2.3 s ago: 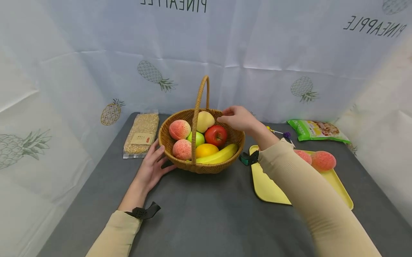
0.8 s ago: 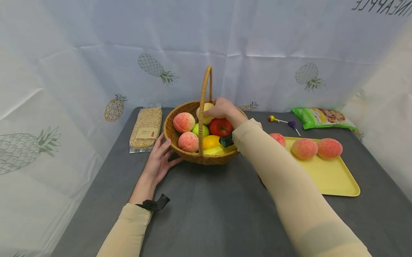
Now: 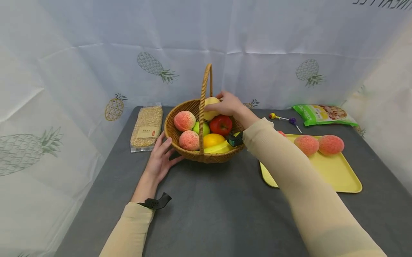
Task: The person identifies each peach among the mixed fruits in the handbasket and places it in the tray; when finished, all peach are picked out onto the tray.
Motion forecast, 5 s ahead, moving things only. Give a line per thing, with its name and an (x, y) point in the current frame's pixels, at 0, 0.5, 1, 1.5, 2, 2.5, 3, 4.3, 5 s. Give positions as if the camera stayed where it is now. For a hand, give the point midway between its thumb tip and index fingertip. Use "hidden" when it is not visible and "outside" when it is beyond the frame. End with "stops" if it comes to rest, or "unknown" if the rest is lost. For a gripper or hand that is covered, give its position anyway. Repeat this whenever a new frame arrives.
pale yellow peach: (211, 108) (218, 105) (238, 107) (257, 125) (269, 139) (275, 161) (278, 170) stops
right hand: (210, 104) (218, 105) (239, 105) (258, 121) (270, 136) (277, 158) (282, 166) (283, 159) (234, 120)

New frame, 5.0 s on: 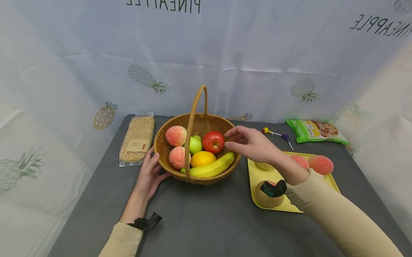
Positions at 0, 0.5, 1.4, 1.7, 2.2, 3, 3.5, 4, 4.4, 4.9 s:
pink peach: (176, 136) (176, 136) (176, 136) (176, 136) (176, 137) (178, 134) (193, 128) (218, 135) (243, 138) (273, 154)
right hand: (226, 142) (201, 127) (186, 127) (182, 128) (177, 133) (175, 132) (190, 128) (217, 133) (243, 137) (274, 152)

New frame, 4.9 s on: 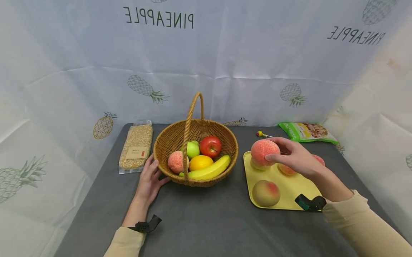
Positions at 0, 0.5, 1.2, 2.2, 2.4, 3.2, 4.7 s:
pink peach: (265, 152) (293, 169) (302, 188) (305, 192) (305, 192) (300, 198) (300, 198)
right hand: (266, 150) (295, 167) (303, 187) (303, 190) (302, 191) (309, 172) (212, 144)

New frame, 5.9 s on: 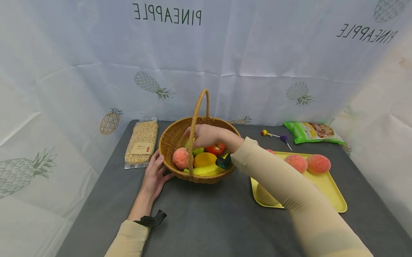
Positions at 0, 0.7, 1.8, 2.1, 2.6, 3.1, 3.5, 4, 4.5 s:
pink peach: (182, 158) (183, 158) (186, 153) (197, 147) (215, 139) (239, 138) (262, 144) (291, 154) (317, 167)
right hand: (186, 144) (178, 160) (184, 155) (194, 147) (214, 137) (239, 137) (262, 142) (292, 151) (322, 165)

